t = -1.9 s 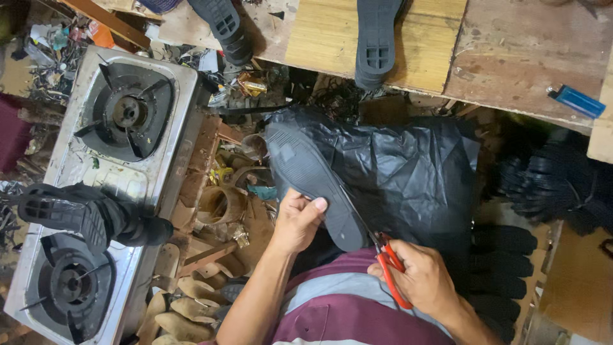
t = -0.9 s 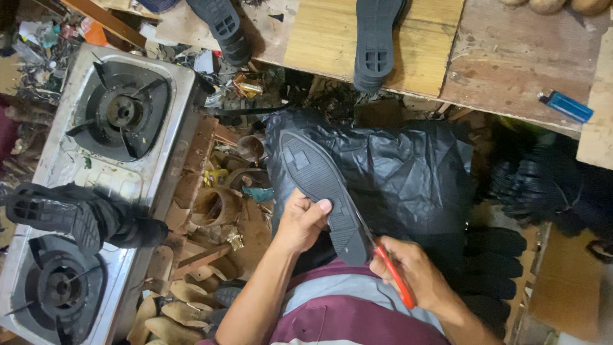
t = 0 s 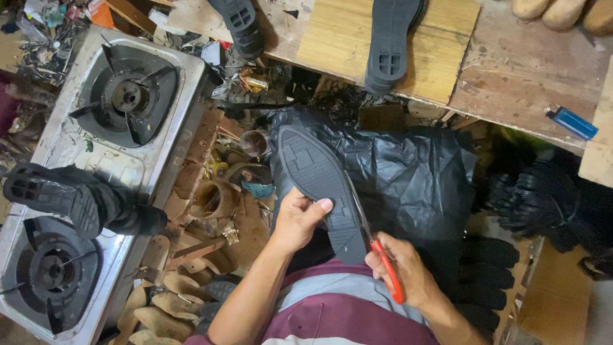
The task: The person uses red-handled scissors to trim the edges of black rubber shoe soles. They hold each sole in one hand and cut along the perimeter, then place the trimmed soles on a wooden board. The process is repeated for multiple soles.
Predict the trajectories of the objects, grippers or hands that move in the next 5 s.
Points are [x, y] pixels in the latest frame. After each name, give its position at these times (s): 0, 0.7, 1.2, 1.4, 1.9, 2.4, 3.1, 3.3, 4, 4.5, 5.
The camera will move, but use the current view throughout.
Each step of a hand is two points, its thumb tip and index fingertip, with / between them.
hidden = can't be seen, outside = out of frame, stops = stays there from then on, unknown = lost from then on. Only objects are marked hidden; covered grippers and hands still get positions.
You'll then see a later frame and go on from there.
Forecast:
black rubber shoe sole: [326, 192] [329, 190] [332, 198] [336, 208] [335, 211] [332, 203] [329, 224] [324, 228] [369, 223] [341, 195] [303, 170]
red-handled scissors: [374, 243] [375, 239] [374, 242] [372, 240] [376, 236] [381, 229] [394, 249] [398, 257] [396, 207] [393, 218] [384, 243]
left hand: [328, 203]/[329, 185] [319, 193]/[323, 180] [325, 205]/[330, 184] [328, 213]/[337, 193] [327, 217]/[337, 198] [321, 200]/[329, 181] [319, 219]/[331, 204] [316, 223]/[328, 211] [356, 254]/[363, 229] [330, 211]/[331, 176] [311, 192]/[300, 158]
right hand: [367, 254]/[373, 261] [368, 257]/[368, 244] [364, 259]/[376, 251] [362, 254]/[381, 246] [363, 256]/[384, 246] [368, 253]/[384, 231] [383, 284]/[404, 255] [392, 294]/[412, 265] [380, 239]/[388, 236] [374, 245]/[377, 236] [366, 268]/[388, 234]

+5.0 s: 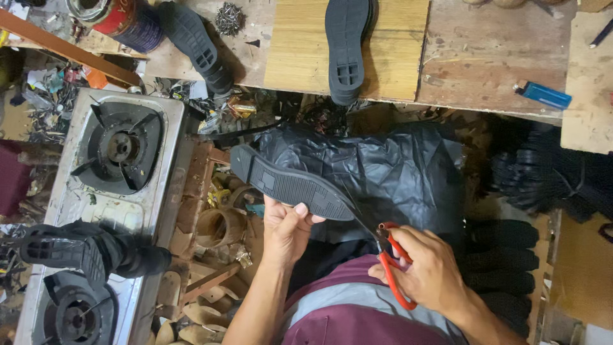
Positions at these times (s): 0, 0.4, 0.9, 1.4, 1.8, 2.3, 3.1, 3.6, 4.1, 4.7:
black rubber shoe sole: [292, 186] [287, 191] [298, 194] [295, 200] [307, 209] [316, 212] [325, 215] [336, 235] [335, 229] [348, 240]
red-handled scissors: [383, 244] [382, 249] [383, 252] [388, 259] [386, 262] [384, 261] [384, 264] [388, 267] [388, 262] [387, 239]
left hand: [303, 206]/[288, 175] [299, 210]/[283, 179] [310, 215]/[298, 184] [294, 208]/[287, 189] [308, 217]/[300, 186] [315, 221]/[307, 187] [315, 218]/[318, 194] [330, 221]/[330, 198] [329, 214]/[328, 191] [338, 224]/[344, 203]
right hand: [370, 272]/[386, 235] [370, 276]/[386, 245] [373, 278]/[391, 250] [381, 286]/[393, 260] [379, 289]/[394, 266] [378, 288]/[393, 266] [381, 290]/[392, 275] [381, 278]/[379, 271] [387, 277]/[380, 269] [383, 256]/[384, 255]

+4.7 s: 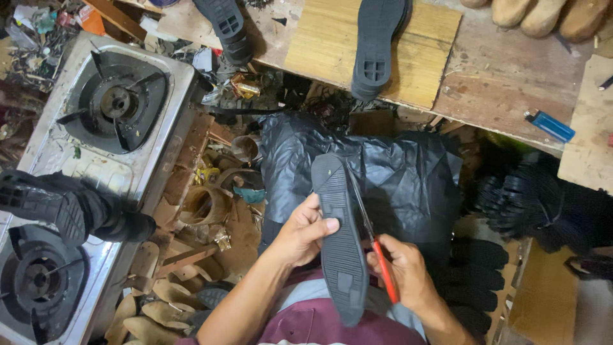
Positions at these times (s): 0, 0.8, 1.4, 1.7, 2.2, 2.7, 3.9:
black rubber shoe sole: [340, 237] [327, 210] [330, 221] [324, 220] [326, 227] [323, 227] [316, 233]
red-handled scissors: [374, 241] [359, 233] [374, 244] [383, 255] [394, 262] [396, 259] [378, 231]
left hand: [333, 219]/[341, 200] [313, 204]/[327, 190] [320, 217]/[334, 201] [311, 221]/[325, 199] [315, 229]/[330, 207] [311, 230]/[327, 204] [293, 186]/[344, 203]
right hand: [369, 257]/[369, 256] [339, 253]/[366, 232] [358, 278]/[380, 240] [370, 294]/[391, 261] [390, 294]/[409, 272] [397, 289]/[410, 269] [366, 252]/[389, 240]

